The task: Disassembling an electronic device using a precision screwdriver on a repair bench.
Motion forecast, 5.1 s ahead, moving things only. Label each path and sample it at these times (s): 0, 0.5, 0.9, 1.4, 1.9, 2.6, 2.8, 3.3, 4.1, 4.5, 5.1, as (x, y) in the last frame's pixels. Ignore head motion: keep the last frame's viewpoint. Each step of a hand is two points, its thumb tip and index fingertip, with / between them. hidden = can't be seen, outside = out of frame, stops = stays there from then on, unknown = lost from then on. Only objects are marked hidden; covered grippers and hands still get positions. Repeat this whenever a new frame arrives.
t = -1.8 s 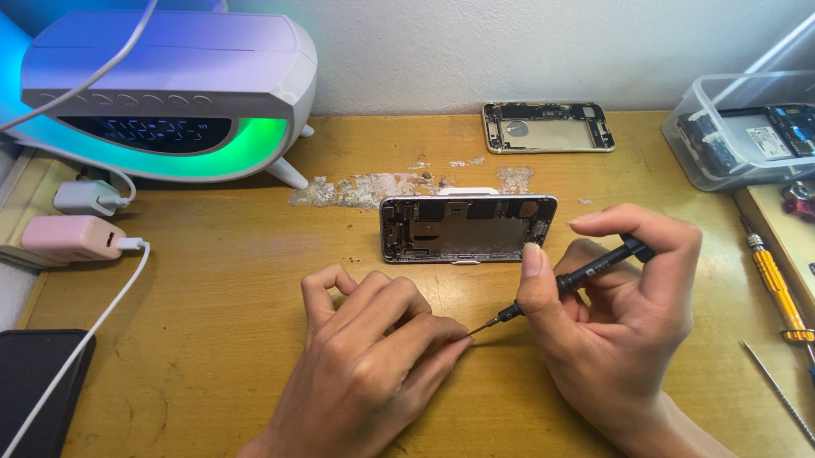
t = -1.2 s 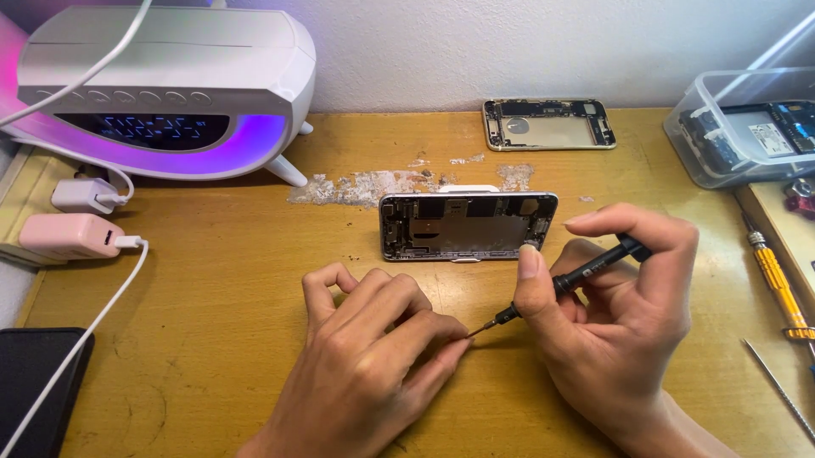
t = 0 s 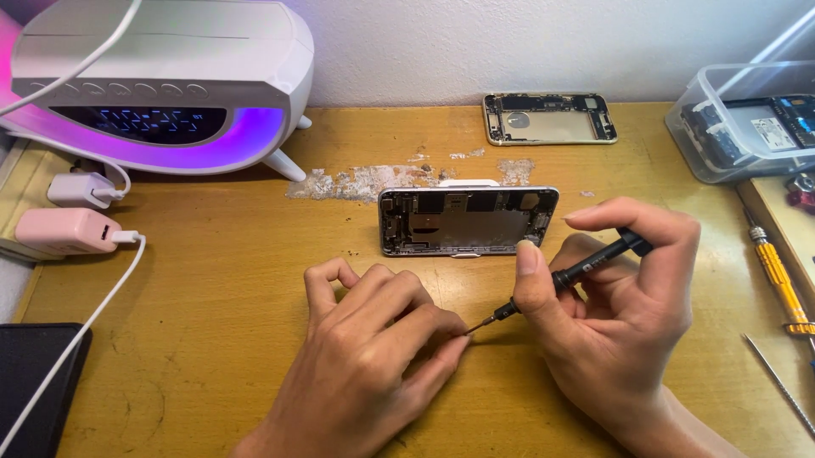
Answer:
black precision screwdriver: (572, 275) (571, 275) (571, 275) (572, 275) (571, 275) (590, 225) (575, 205) stops
left hand: (464, 324)/(454, 338) (465, 328)/(456, 337) (463, 331)/(456, 339) (463, 331)/(456, 338) (458, 328)/(449, 337) (433, 286)/(424, 286) (416, 276)/(409, 277) (449, 305)/(439, 302) (454, 321)/(444, 313) stops
right hand: (526, 247)/(585, 228) (526, 247)/(590, 229) (529, 245)/(592, 228) (531, 244)/(595, 226) (529, 245)/(591, 229) (553, 192)/(622, 177) (534, 173)/(600, 158) stops

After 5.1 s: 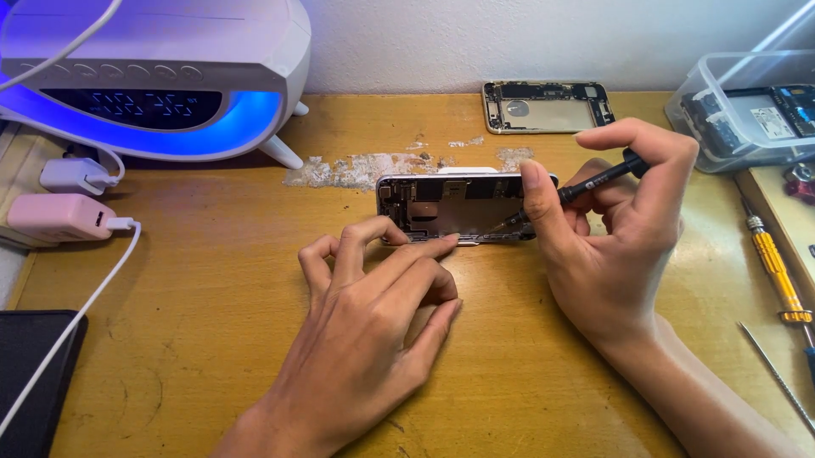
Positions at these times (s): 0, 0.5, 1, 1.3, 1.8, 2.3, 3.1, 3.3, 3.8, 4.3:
black precision screwdriver: (569, 193) (568, 192) (564, 191) (536, 186) (508, 171) (500, 170) (513, 171) (551, 203) (512, 234) (515, 235)
left hand: (451, 311)/(443, 300) (454, 299)/(439, 289) (415, 255)/(411, 255) (416, 255)/(410, 253) (408, 251)/(403, 249) (408, 253)/(403, 249) (403, 252)/(400, 246) (406, 260)/(405, 254) (419, 275)/(414, 263) (422, 277)/(416, 271)
right hand: (530, 163)/(595, 148) (527, 162)/(591, 148) (520, 164)/(583, 147) (500, 166)/(540, 131) (480, 123)/(478, 102) (492, 119)/(465, 97) (477, 162)/(505, 84) (518, 176)/(597, 122) (471, 222)/(541, 176) (481, 216)/(548, 177)

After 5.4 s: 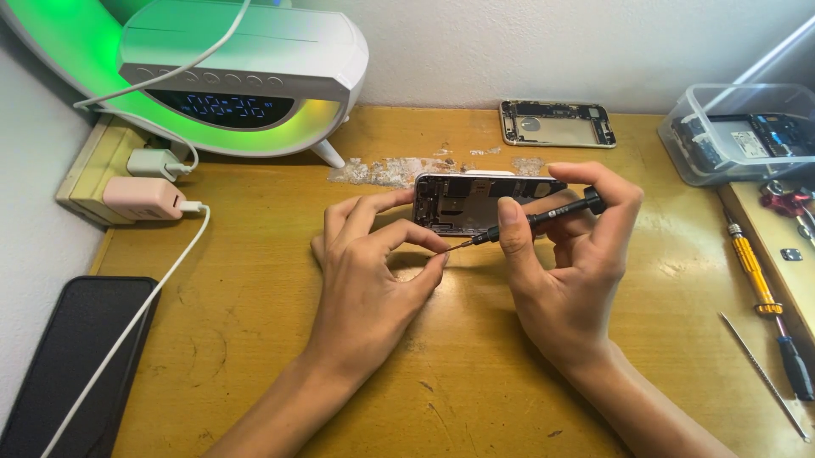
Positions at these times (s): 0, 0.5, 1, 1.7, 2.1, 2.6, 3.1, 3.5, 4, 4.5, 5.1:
black precision screwdriver: (531, 220) (530, 220) (531, 220) (530, 220) (543, 208) (550, 203) (547, 203) (546, 204) (540, 212) stops
left hand: (445, 260)/(446, 255) (450, 260)/(444, 251) (450, 262)/(447, 251) (452, 262)/(446, 253) (437, 264)/(430, 253) (422, 255)/(432, 230) (419, 255)/(432, 220) (425, 257)/(442, 237) (438, 261)/(453, 230) (441, 263)/(458, 241) (440, 265)/(454, 237)
right hand: (506, 206)/(560, 175) (505, 205)/(558, 175) (503, 206)/(556, 176) (502, 206)/(555, 177) (520, 191)/(571, 168) (532, 181)/(574, 162) (529, 182)/(569, 166) (527, 181)/(568, 162) (516, 193)/(563, 170) (512, 196)/(562, 171) (517, 189)/(566, 168)

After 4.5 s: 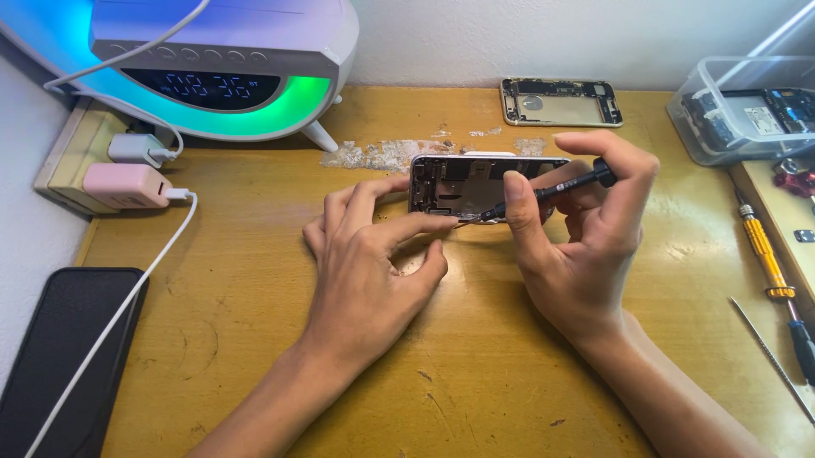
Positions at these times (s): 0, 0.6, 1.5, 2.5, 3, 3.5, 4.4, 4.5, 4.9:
black precision screwdriver: (540, 195) (545, 190) (556, 180) (504, 158) (511, 152) (499, 155) (487, 204) stops
left hand: (439, 249)/(456, 226) (438, 251)/(452, 222) (435, 248)/(441, 212) (433, 251)/(434, 200) (434, 249)/(435, 203) (433, 249)/(435, 201) (392, 254)/(433, 198) (392, 256)/(433, 200) (392, 260)/(431, 211)
right hand: (513, 177)/(567, 149) (519, 169)/(571, 145) (533, 155)/(580, 136) (502, 112)/(484, 76) (511, 114)/(501, 58) (500, 112)/(471, 67) (459, 195)/(502, 143) (462, 195)/(508, 142) (459, 196)/(499, 145)

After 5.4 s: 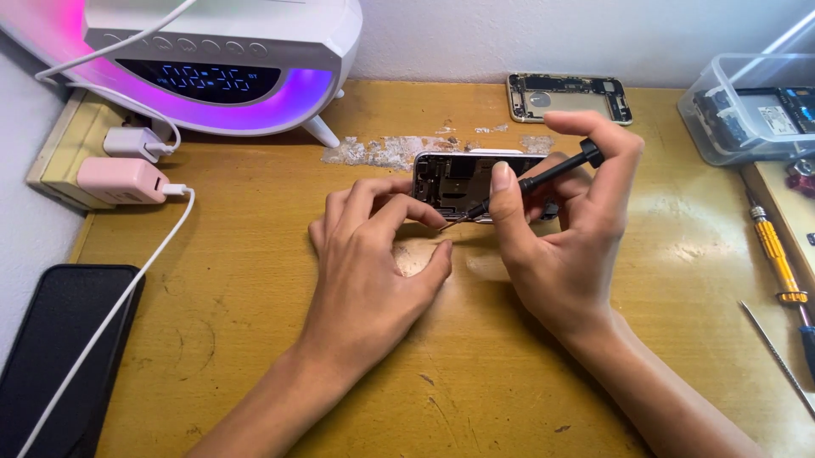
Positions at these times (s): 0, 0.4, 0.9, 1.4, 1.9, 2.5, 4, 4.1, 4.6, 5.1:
black precision screwdriver: (526, 186) (525, 185) (527, 187) (526, 186) (525, 187) (550, 173) stops
left hand: (448, 253)/(443, 227) (446, 243)/(442, 234) (447, 242)/(443, 235) (446, 244)/(443, 237) (445, 243)/(442, 237) (442, 243)/(440, 242) (437, 235)/(445, 226) stops
right hand: (501, 170)/(553, 129) (503, 168)/(551, 129) (506, 168)/(556, 131) (506, 170)/(552, 132) (504, 169)/(551, 133) (530, 151)/(581, 124) (527, 155)/(569, 124) (529, 157)/(567, 126) (524, 155)/(567, 127) (522, 154)/(567, 127)

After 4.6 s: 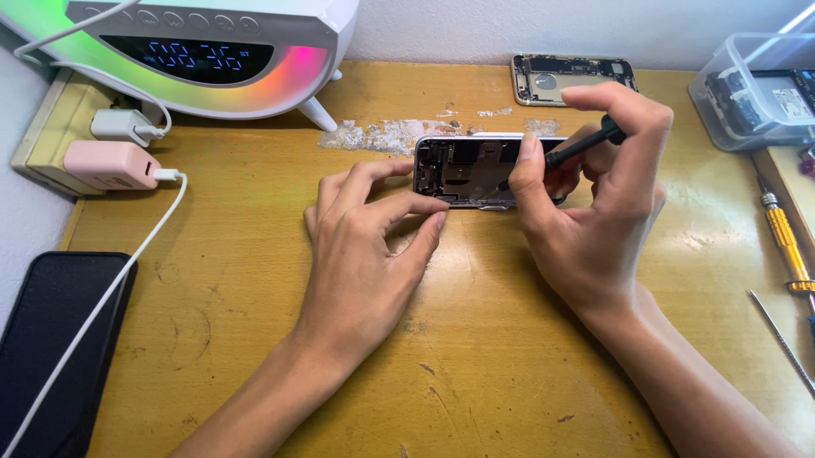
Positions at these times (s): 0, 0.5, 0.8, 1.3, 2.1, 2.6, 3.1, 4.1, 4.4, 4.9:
black precision screwdriver: (554, 158) (552, 158) (552, 159) (541, 159) (550, 159) (551, 163) (533, 178) (537, 178) (540, 177) (546, 174)
left hand: (440, 221)/(448, 213) (440, 219)/(448, 213) (439, 219)/(448, 213) (442, 218)/(450, 211) (443, 222)/(452, 215) (448, 227)/(454, 218) (454, 233)/(455, 219) (454, 238)/(451, 225) (459, 238)/(453, 224) (461, 236)/(453, 224)
right hand: (530, 135)/(577, 105) (529, 135)/(577, 105) (531, 135)/(575, 104) (524, 138)/(556, 100) (528, 136)/(572, 105) (529, 136)/(581, 105) (505, 157)/(553, 122) (517, 154)/(558, 123) (519, 153)/(559, 124) (527, 151)/(570, 122)

